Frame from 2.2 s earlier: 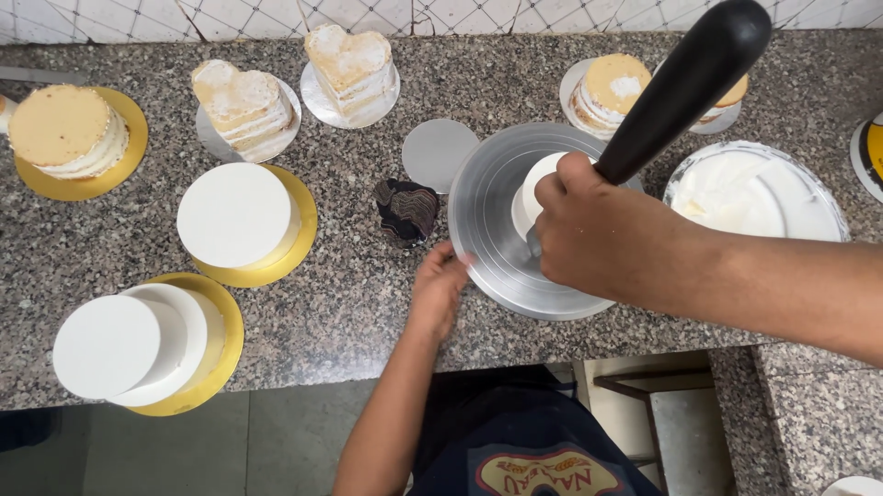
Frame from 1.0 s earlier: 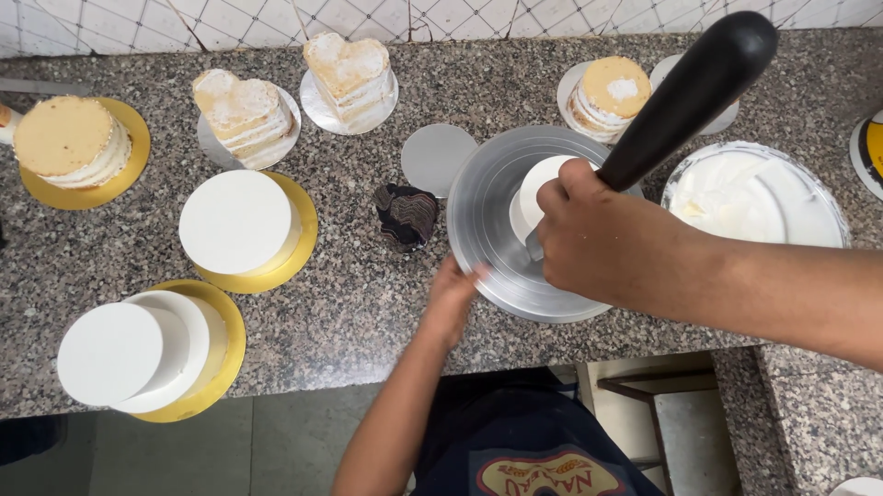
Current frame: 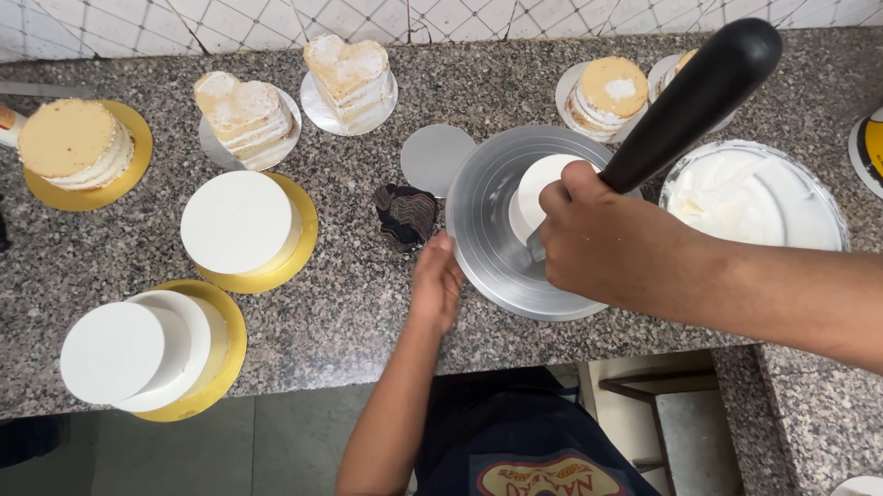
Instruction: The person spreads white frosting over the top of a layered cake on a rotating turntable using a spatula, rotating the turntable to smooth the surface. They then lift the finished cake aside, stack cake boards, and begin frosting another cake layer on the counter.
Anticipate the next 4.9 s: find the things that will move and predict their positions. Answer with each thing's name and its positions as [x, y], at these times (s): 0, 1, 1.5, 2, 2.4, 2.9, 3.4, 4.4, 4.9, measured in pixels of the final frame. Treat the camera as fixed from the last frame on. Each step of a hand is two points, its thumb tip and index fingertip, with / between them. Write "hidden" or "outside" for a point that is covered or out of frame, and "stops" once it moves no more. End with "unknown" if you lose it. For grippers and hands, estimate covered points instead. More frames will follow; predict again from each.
black-handled metal spatula: [618, 176] [642, 183] [776, 247] [726, 382] [721, 323] [676, 380] [428, 284] [659, 316] [715, 185]
dark patterned cloth: [407, 216] [407, 216] [407, 216] [407, 216] [408, 208] [403, 205] [400, 299] [403, 229] [403, 229]
left hand: [450, 236]/[460, 232] [452, 234]/[459, 234] [487, 297]/[495, 286] [457, 271]/[465, 269] [422, 229]/[409, 216] [440, 221]/[420, 199] [391, 287]/[393, 239] [445, 239]/[450, 247] [500, 306]/[509, 304]
right hand: [594, 246]/[602, 234] [610, 260]/[618, 247] [824, 278]/[803, 251] [739, 402]/[747, 386] [693, 359]/[726, 331] [637, 416]/[682, 389] [452, 335]/[447, 285] [652, 359]/[628, 335] [711, 230]/[664, 177]

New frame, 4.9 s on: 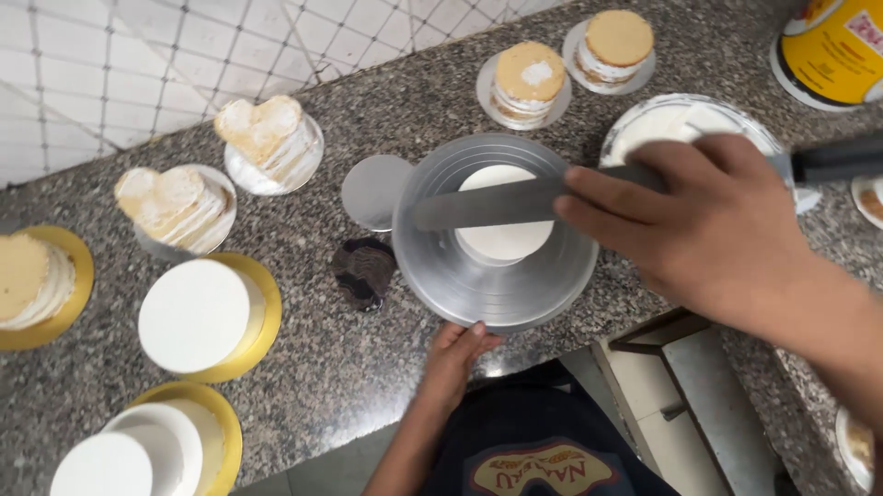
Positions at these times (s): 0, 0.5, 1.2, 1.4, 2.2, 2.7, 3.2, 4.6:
black-handled metal spatula: [621, 186] [472, 179] [488, 178] [490, 177] [498, 181] [501, 184] [504, 181] [510, 187]
left hand: [477, 324]/[487, 317] [453, 315]/[466, 312] [441, 308]/[433, 285] [459, 312]/[448, 286] [462, 307]/[455, 284] [421, 282]/[421, 265] [450, 298]/[447, 283] [454, 297]/[447, 278]
right hand: [631, 229]/[570, 190] [476, 255]/[482, 236] [490, 254]/[502, 240] [494, 248]/[506, 238] [504, 254]/[514, 239] [505, 255]/[517, 241] stops

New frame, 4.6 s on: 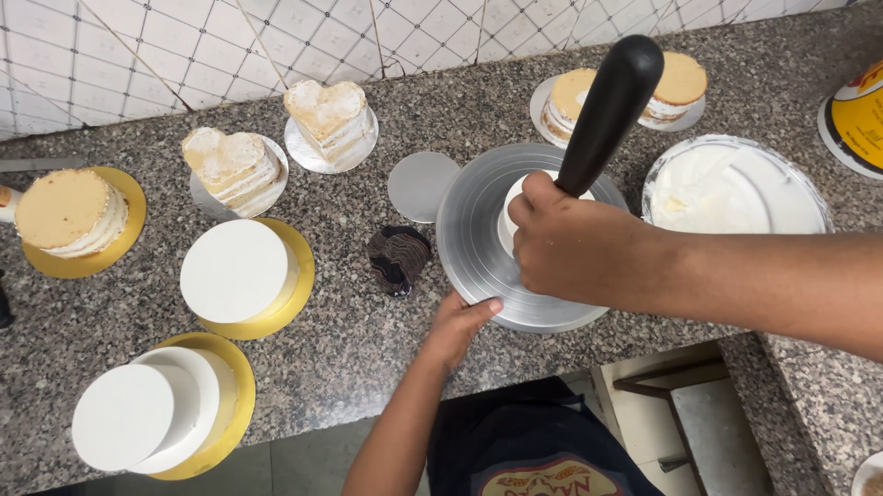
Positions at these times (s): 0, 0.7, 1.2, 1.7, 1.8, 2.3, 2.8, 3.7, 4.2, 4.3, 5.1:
black-handled metal spatula: [575, 179] [583, 178] [586, 182] [668, 199] [704, 231] [837, 349] [720, 374] [664, 349] [412, 301] [416, 309] [674, 320]
metal turntable with white frosted cake: [534, 237] [534, 236] [533, 237] [531, 242] [532, 242] [527, 244] [533, 237] [546, 235] [546, 235] [546, 235] [559, 224]
dark patterned cloth: [399, 258] [399, 258] [399, 258] [399, 258] [399, 258] [399, 258] [399, 258] [399, 244] [410, 300] [401, 301] [435, 253]
left hand: [485, 293]/[479, 274] [480, 283]/[478, 267] [424, 253]/[436, 243] [433, 246]/[448, 245] [436, 246]/[447, 245] [444, 272]/[447, 264] [424, 252]/[443, 250] [426, 253]/[406, 232] [414, 293]/[383, 255] [401, 285]/[367, 248] [490, 145]/[490, 158]
right hand: [565, 242]/[579, 233] [569, 246]/[581, 236] [572, 249]/[584, 242] [621, 290]/[602, 278] [647, 288]/[604, 281] [840, 360]/[840, 343] [725, 379]/[722, 360] [639, 387]/[670, 343] [447, 358]/[426, 319] [461, 366]/[437, 323] [682, 350]/[665, 328]

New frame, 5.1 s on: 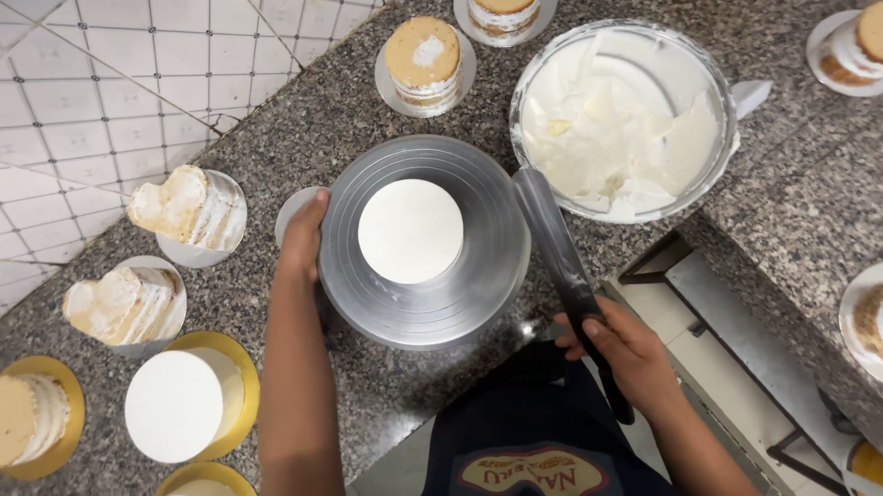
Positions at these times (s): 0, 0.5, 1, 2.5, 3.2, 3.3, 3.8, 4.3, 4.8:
black-handled metal spatula: [574, 289] [547, 287] [541, 292] [540, 295] [538, 298] [538, 297] [653, 271] [640, 322] [630, 247]
metal turntable with white frosted cake: [424, 242] [425, 242] [440, 227] [444, 225] [441, 227] [441, 227] [425, 235] [423, 233] [419, 255]
dark patterned cloth: [313, 347] [326, 307] [326, 307] [326, 307] [326, 307] [326, 307] [326, 307] [326, 307] hidden
left hand: [319, 196]/[337, 198] [504, 365]/[511, 354] [563, 321]/[558, 291] [563, 333]/[556, 288] [562, 339]/[550, 291] [561, 338]/[551, 290] [513, 364]/[518, 341] [400, 334]/[400, 328] [320, 303]/[332, 284]
right hand: [590, 322]/[571, 299] [571, 315]/[565, 283] [565, 317]/[556, 287] [567, 319]/[557, 291] [564, 321]/[554, 293] [563, 320]/[553, 292] [644, 313]/[653, 278] [640, 352]/[645, 318] [628, 262]/[615, 231]

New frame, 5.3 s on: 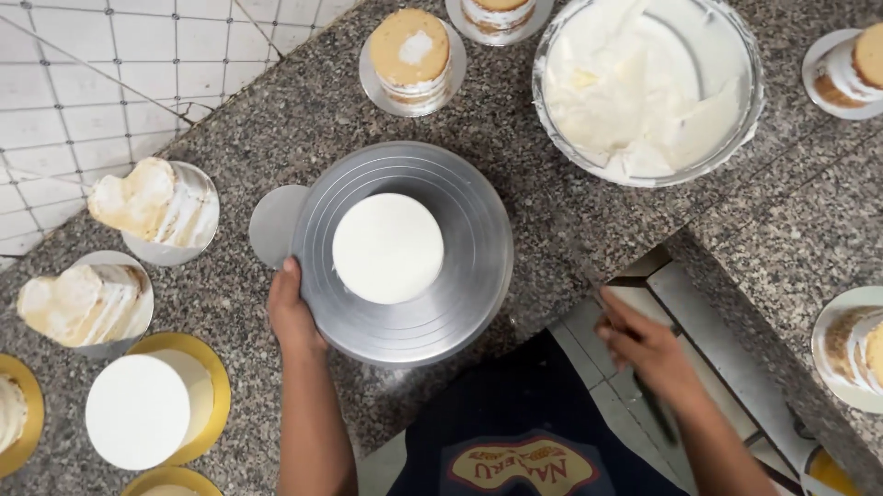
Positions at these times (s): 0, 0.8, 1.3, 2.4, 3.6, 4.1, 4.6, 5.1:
black-handled metal spatula: [624, 344] [368, 391] [514, 395] [524, 351] stops
metal turntable with white frosted cake: [402, 254] [404, 252] [404, 252] [411, 244] [421, 242] [423, 244] [426, 245] [430, 246]
dark patterned cloth: hidden [267, 417] [273, 361] [314, 321] stops
left hand: [283, 267]/[302, 264] [264, 426]/[230, 373] [265, 346]/[254, 336] [541, 364]/[554, 342] [543, 350]/[558, 340] [541, 355]/[554, 343] [535, 356]/[553, 342] [531, 359]/[550, 342]
right hand: [602, 333]/[603, 291] [433, 425]/[391, 394] [534, 426]/[500, 376] [562, 408]/[544, 356] stops

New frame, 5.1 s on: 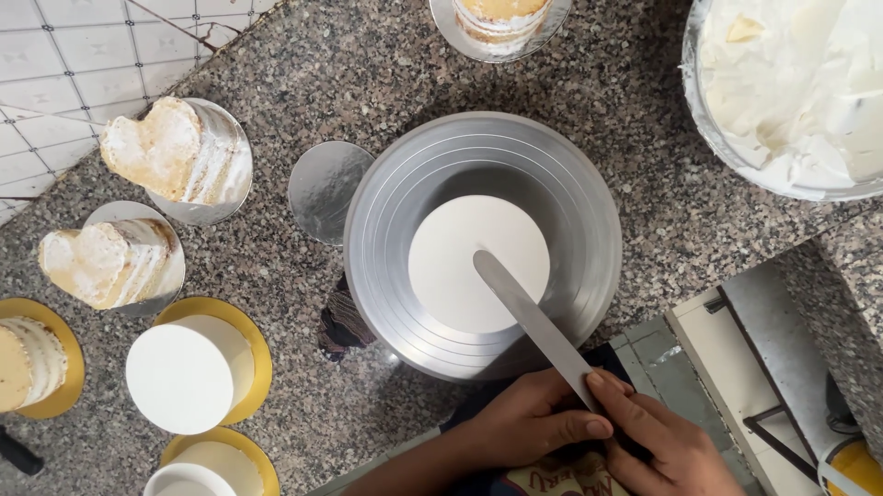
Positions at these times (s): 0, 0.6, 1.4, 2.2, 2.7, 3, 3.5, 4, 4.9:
black-handled metal spatula: [574, 371] [570, 373] [580, 380] [800, 218] [717, 342] [563, 384] [358, 463] [553, 441] [609, 378]
dark patterned cloth: [342, 321] [342, 321] [342, 321] [344, 318] [352, 318] [352, 375] outside [308, 375] [344, 324]
left hand: [602, 426]/[621, 393] [591, 433]/[613, 399] [515, 442]/[524, 413] [383, 313]/[351, 285] [382, 310]/[354, 301] [352, 383]/[324, 344] [357, 480]/[325, 420] [332, 363]/[302, 328] [498, 420]/[508, 405]
right hand: [614, 445]/[598, 381] [608, 451]/[593, 383] [641, 435]/[613, 388] [754, 250]/[809, 221] [683, 365]/[728, 332] [583, 436]/[590, 401] outside/[385, 474] outside/[561, 441] [638, 446]/[629, 379]

